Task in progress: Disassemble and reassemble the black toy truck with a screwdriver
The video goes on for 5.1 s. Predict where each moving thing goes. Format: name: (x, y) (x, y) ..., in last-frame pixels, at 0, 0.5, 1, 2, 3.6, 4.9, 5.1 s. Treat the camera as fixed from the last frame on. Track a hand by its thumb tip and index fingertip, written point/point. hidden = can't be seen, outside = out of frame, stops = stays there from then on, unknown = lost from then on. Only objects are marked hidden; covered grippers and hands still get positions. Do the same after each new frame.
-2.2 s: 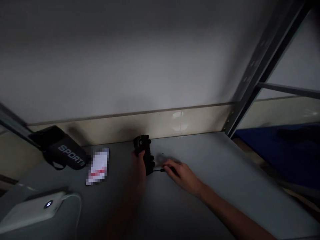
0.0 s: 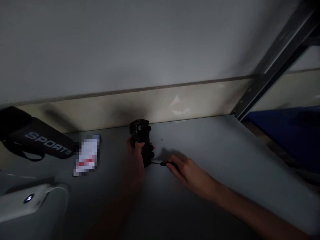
black toy truck: (142, 142) (143, 143) (146, 143) (146, 142) (138, 141) (147, 142) (152, 144)
black-handled screwdriver: (166, 164) (166, 166) (167, 169) (168, 165) (175, 137) stops
left hand: (144, 142)/(140, 138) (150, 147)/(141, 138) (151, 148)/(143, 137) (151, 147)/(142, 136) (140, 135)/(142, 134) (147, 139)/(147, 138) (150, 141)/(150, 139)
right hand: (168, 165)/(168, 170) (167, 168)/(166, 171) (165, 172)/(168, 176) (168, 163)/(173, 173) (175, 132)/(177, 137) (181, 129)/(181, 137) (181, 130)/(180, 138)

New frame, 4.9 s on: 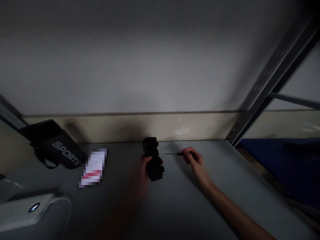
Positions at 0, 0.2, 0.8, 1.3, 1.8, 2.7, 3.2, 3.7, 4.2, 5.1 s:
black toy truck: (153, 159) (157, 161) (159, 163) (159, 163) (159, 163) (159, 162) (157, 163) stops
black-handled screwdriver: (180, 154) (179, 155) (180, 155) (180, 155) (180, 155) (180, 158) (178, 159) stops
left hand: (153, 156)/(153, 155) (156, 158)/(155, 156) (158, 159)/(159, 156) (158, 160)/(160, 156) (159, 160)/(158, 156) (162, 161)/(154, 154) (161, 161)/(153, 155) stops
right hand: (184, 150)/(183, 157) (184, 151)/(182, 157) (185, 151)/(182, 156) (184, 152)/(182, 156) (184, 153)/(182, 158) (184, 154)/(181, 154) (183, 153)/(179, 154) (180, 155)/(178, 156) (180, 155)/(176, 157) (180, 156)/(177, 158)

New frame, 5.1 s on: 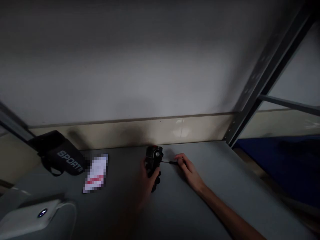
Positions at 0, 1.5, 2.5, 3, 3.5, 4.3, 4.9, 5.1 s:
black toy truck: (154, 166) (152, 164) (151, 164) (150, 164) (152, 164) (151, 159) (149, 158) (152, 157)
black-handled screwdriver: (173, 163) (171, 162) (170, 164) (170, 165) (171, 165) (168, 169) stops

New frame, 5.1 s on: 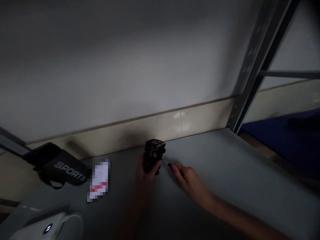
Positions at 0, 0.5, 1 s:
right hand: (170, 167)/(172, 177) (171, 161)/(165, 175) (171, 160)/(170, 163)

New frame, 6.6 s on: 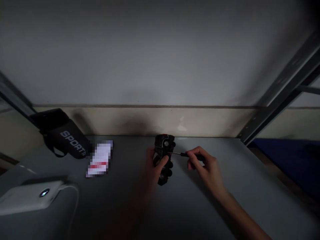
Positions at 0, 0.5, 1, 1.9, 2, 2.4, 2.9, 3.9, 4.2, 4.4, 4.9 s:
right hand: (188, 152)/(189, 161) (185, 153)/(184, 153) (185, 152)/(181, 153) (185, 152)/(180, 155) (184, 154)/(181, 155) (185, 153)/(182, 154) (184, 154)/(179, 154) (185, 153)/(181, 155) stops

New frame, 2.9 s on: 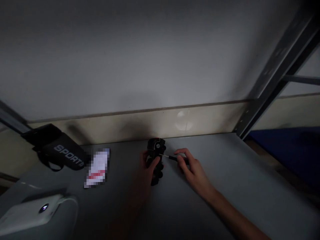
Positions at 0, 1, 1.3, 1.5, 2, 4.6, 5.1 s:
right hand: (178, 157)/(174, 157) (179, 155)/(176, 158) (181, 153)/(177, 156) (179, 154)/(176, 156) (179, 155)/(177, 156) (179, 148)/(182, 162) (175, 162)/(173, 162)

